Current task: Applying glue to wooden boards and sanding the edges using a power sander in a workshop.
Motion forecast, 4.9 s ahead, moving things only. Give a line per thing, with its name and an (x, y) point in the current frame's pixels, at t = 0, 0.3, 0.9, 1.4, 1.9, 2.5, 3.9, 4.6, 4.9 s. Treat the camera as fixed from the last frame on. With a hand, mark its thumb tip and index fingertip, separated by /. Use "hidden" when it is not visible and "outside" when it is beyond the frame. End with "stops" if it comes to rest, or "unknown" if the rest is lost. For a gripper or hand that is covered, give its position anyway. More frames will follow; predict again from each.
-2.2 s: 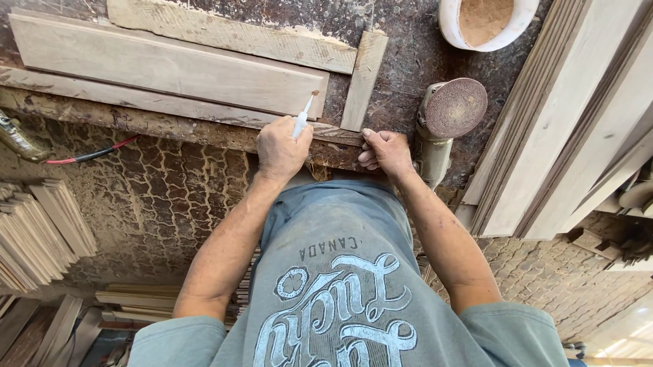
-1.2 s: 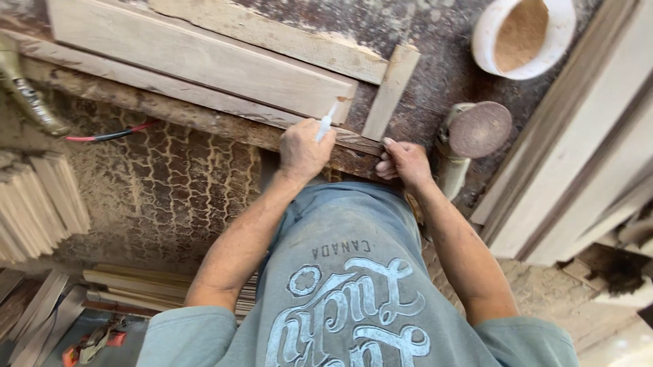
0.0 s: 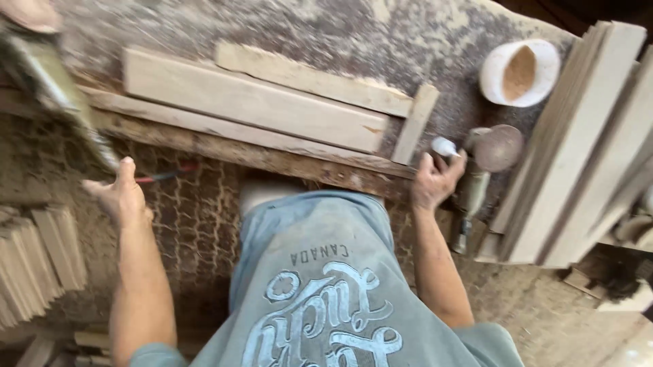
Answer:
small white glue bottle: (443, 147) (468, 145) stops
power sander with yellow-rimmed pad: (46, 82) (70, 85) (138, 166) (228, 186) (361, 189) (355, 177) (176, 142) (371, 177) (296, 163)
left hand: (125, 162)/(87, 184) (128, 143)/(140, 139) (184, 239)/(180, 229) (257, 244)/(251, 245) (341, 231)/(328, 237) (345, 220)/(335, 236) (183, 192)/(212, 216) (346, 216)/(327, 221) (286, 211)/(275, 218)
right hand: (426, 158)/(461, 150) (356, 168)/(367, 160) (108, 189)/(136, 169) (211, 203)/(226, 182) (357, 201)/(356, 186) (355, 187)/(357, 169) (145, 158)/(166, 144) (359, 180)/(357, 175) (280, 177)/(281, 163)

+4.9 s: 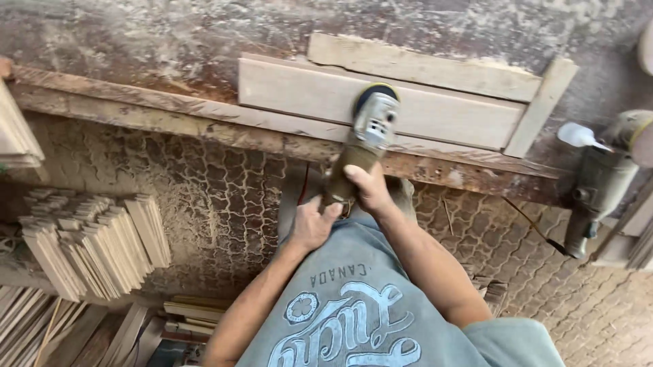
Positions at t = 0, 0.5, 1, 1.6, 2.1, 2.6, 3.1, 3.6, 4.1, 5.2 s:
power sander with yellow-rimmed pad: (360, 155) (285, 143) (445, 187) (253, 146) (334, 168) (450, 194) (356, 169) (367, 151) (220, 139) (325, 155)
left hand: (345, 207)/(331, 212) (285, 195)/(291, 222) (413, 225)/(391, 221) (257, 198)/(270, 221) (327, 216)/(316, 225) (419, 230)/(394, 232) (346, 223)/(338, 231) (351, 203)/(336, 209) (234, 189)/(266, 214) (337, 222)/(319, 216)
right hand: (342, 170)/(342, 154) (265, 164)/(273, 145) (437, 193)/(431, 176) (235, 169)/(244, 152) (317, 187)/(321, 170) (443, 197)/(439, 178) (337, 192)/(342, 177) (350, 164)/(350, 149) (205, 164)/(217, 144) (318, 167)/(318, 150)

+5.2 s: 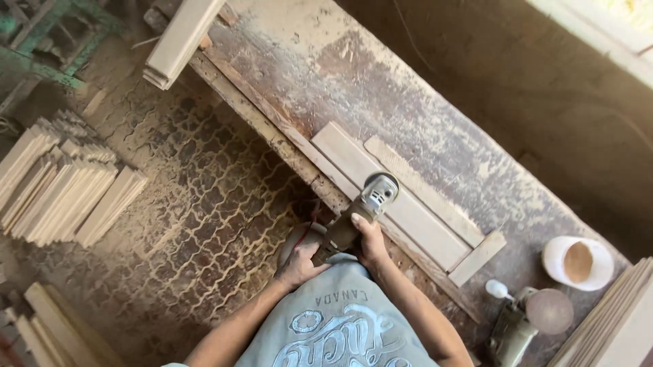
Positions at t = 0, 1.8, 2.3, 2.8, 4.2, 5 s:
power sander with yellow-rimmed pad: (359, 214) (402, 208) (388, 234) (378, 223) (291, 189) (287, 67)
pale wooden board: (393, 202) outside outside hidden hidden hidden
pale wooden board: hidden hidden hidden hidden outside (406, 138)
left hand: (334, 265)/(323, 254) (205, 36)/(202, 46) outside (281, 44)/(275, 27) (288, 174)/(290, 176) (284, 53)/(300, 65)
right hand: (353, 217)/(354, 210) (399, 190)/(391, 192) (372, 216)/(375, 212) (370, 205)/(388, 212) outside (413, 246)/(429, 215)

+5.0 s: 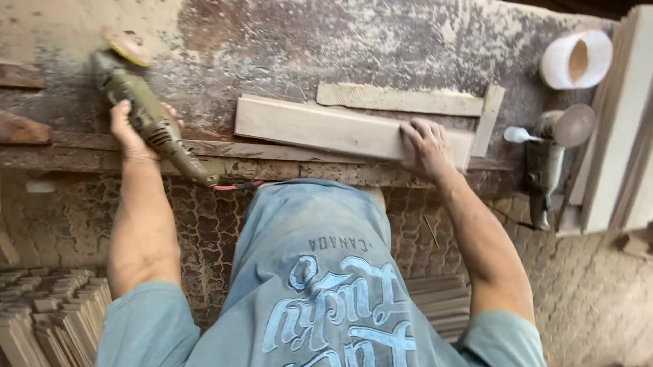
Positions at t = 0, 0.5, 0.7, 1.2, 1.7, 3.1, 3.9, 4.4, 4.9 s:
small white glue bottle: (516, 135) (516, 135) (516, 135) (511, 139) hidden hidden (365, 176) (360, 171) (355, 170)
power sander with yellow-rimmed pad: (146, 112) (161, 89) (225, 176) stops
pale wooden board: (352, 133) (347, 118) (347, 118) (359, 128) (335, 134) stops
white plastic tub of sawdust: (576, 60) (576, 60) (576, 60) (576, 60) (576, 60) (576, 60) (500, 49) (487, 64) (487, 64)
left hand: (125, 98)/(154, 87) (139, 84)/(147, 97) (169, 110)/(159, 111) (285, 137)/(255, 127) (517, 179)/(504, 176) (439, 229)/(443, 219) (375, 176)/(366, 176) (372, 170)/(364, 177) (366, 167)/(366, 179)
right hand: (407, 162)/(402, 126) (399, 173)/(400, 164) (374, 198)/(381, 185) (492, 142)/(511, 134) (474, 186)/(475, 182) (584, 162)/(583, 158) (513, 46)/(511, 53) (507, 42)/(509, 44) (456, 93)/(457, 93)

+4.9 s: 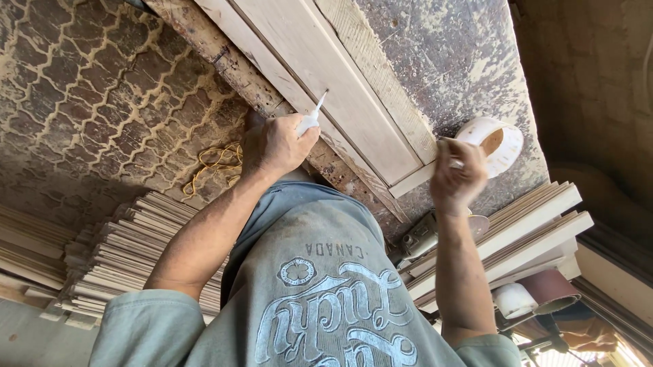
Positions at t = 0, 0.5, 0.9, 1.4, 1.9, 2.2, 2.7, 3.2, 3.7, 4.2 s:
small white glue bottle: (308, 122) (287, 116) (280, 120) (275, 120) (278, 119) (306, 120) (307, 120) (296, 66) (281, 82) (281, 106)
left hand: (316, 130)/(302, 140) (294, 121)/(281, 134) (294, 127)/(273, 143) (290, 123)/(270, 147) (287, 124)/(277, 132) (314, 126)/(298, 140) (317, 127)/(298, 140) (301, 68)/(293, 89) (287, 89)/(280, 103) (287, 115)/(281, 106)
right hand: (443, 141)/(444, 142) (325, 99)/(328, 100) (308, 132)/(330, 92) (305, 147)/(338, 103) (303, 148)/(327, 101) (343, 174)/(386, 138) (342, 173)/(383, 137) (343, 173)/(385, 138) (371, 165)/(391, 144) (466, 133)/(462, 132)

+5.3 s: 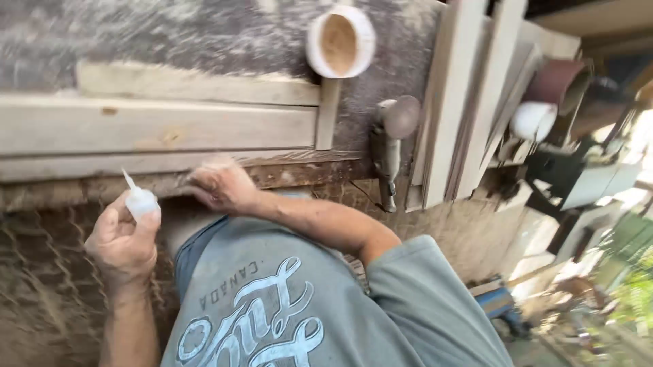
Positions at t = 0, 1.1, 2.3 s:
small white glue bottle: (142, 203) (390, 180) (467, 146)
left hand: (155, 206)/(141, 187) (389, 189)/(398, 174) (460, 158)/(467, 142)
right hand: (191, 181)/(185, 175) (427, 172)/(466, 161) (502, 192)/(492, 191)

